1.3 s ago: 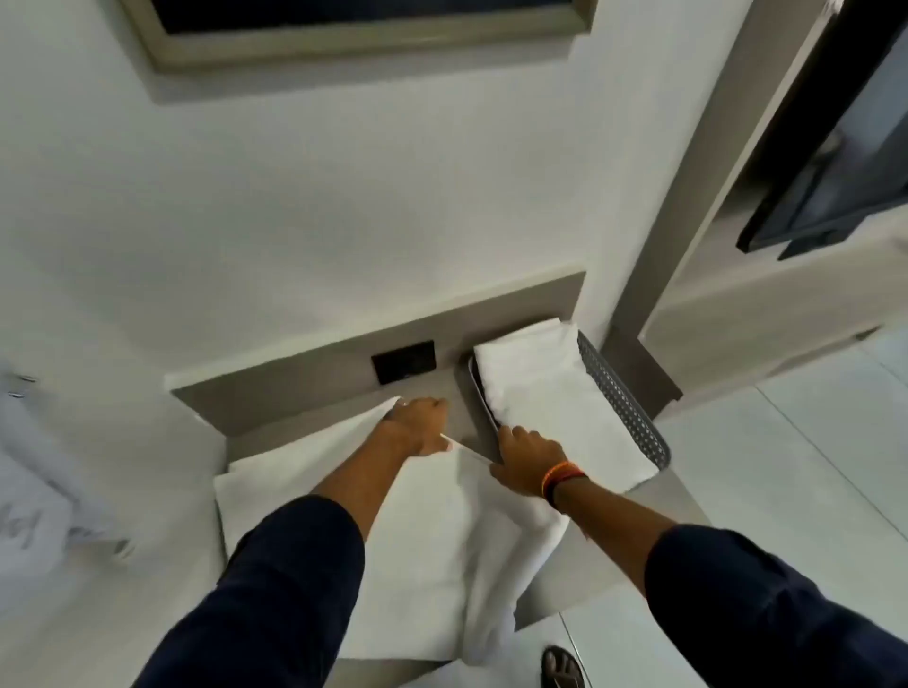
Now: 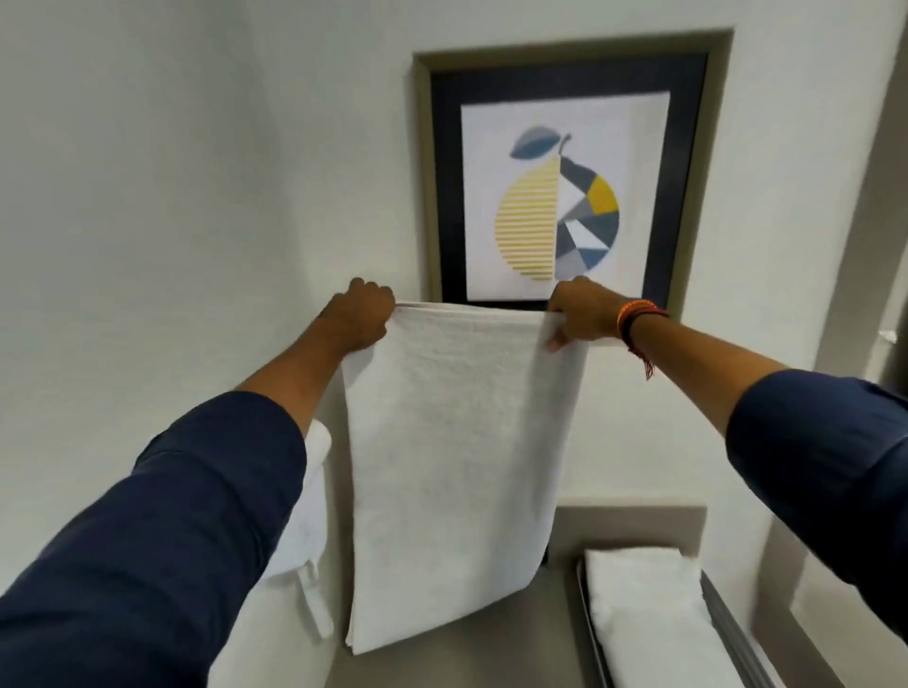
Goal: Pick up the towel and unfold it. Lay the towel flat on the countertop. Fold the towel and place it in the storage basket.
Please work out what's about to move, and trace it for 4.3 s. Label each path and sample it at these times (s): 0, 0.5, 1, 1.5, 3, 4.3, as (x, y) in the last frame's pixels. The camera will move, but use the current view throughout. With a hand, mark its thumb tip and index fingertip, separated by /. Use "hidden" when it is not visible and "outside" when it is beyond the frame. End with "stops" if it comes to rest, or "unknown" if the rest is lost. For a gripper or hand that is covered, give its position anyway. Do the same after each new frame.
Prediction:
white towel: (457, 461) (458, 363) (462, 430) (451, 417) outside outside
left hand: (372, 317)/(375, 313) (316, 186)/(322, 193) (356, 244)/(355, 241) (339, 295)/(323, 300) outside/(465, 664) outside
right hand: (547, 354)/(556, 332) (537, 180)/(547, 151) (540, 246)/(551, 228) (560, 291)/(568, 284) outside/(517, 676) outside

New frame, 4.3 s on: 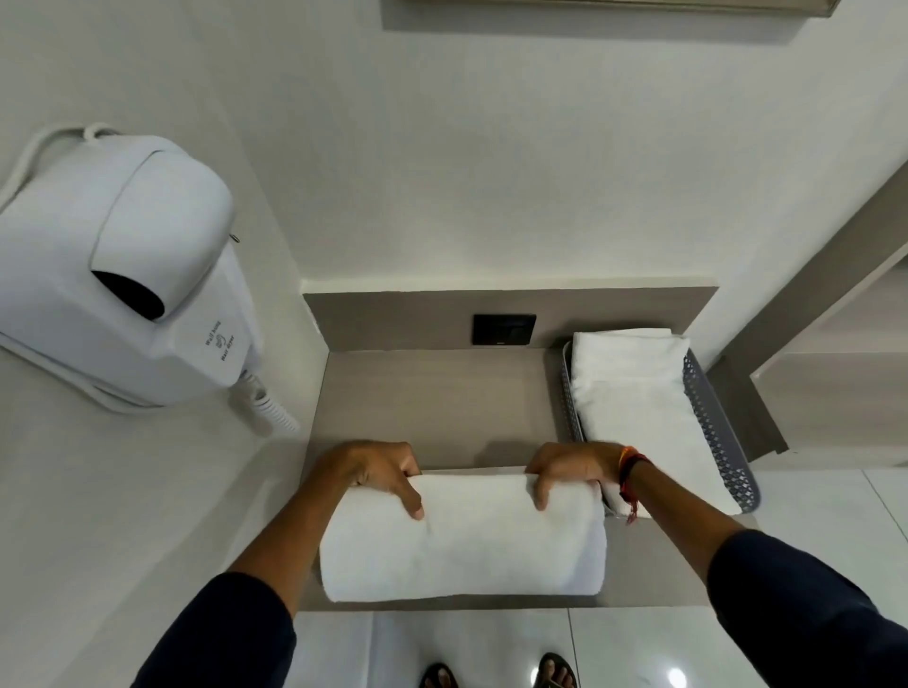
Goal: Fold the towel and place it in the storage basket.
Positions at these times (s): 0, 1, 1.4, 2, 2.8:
white towel: (465, 536) (461, 513) (458, 505) (458, 501) (679, 435)
left hand: (423, 519)/(415, 509) (465, 500)/(457, 462) (460, 487)/(461, 449) (449, 482)/(425, 440) (665, 405)/(630, 364)
right hand: (541, 509)/(539, 508) (465, 495)/(468, 455) (467, 486)/(475, 448) (459, 481)/(489, 422) (679, 401)/(699, 363)

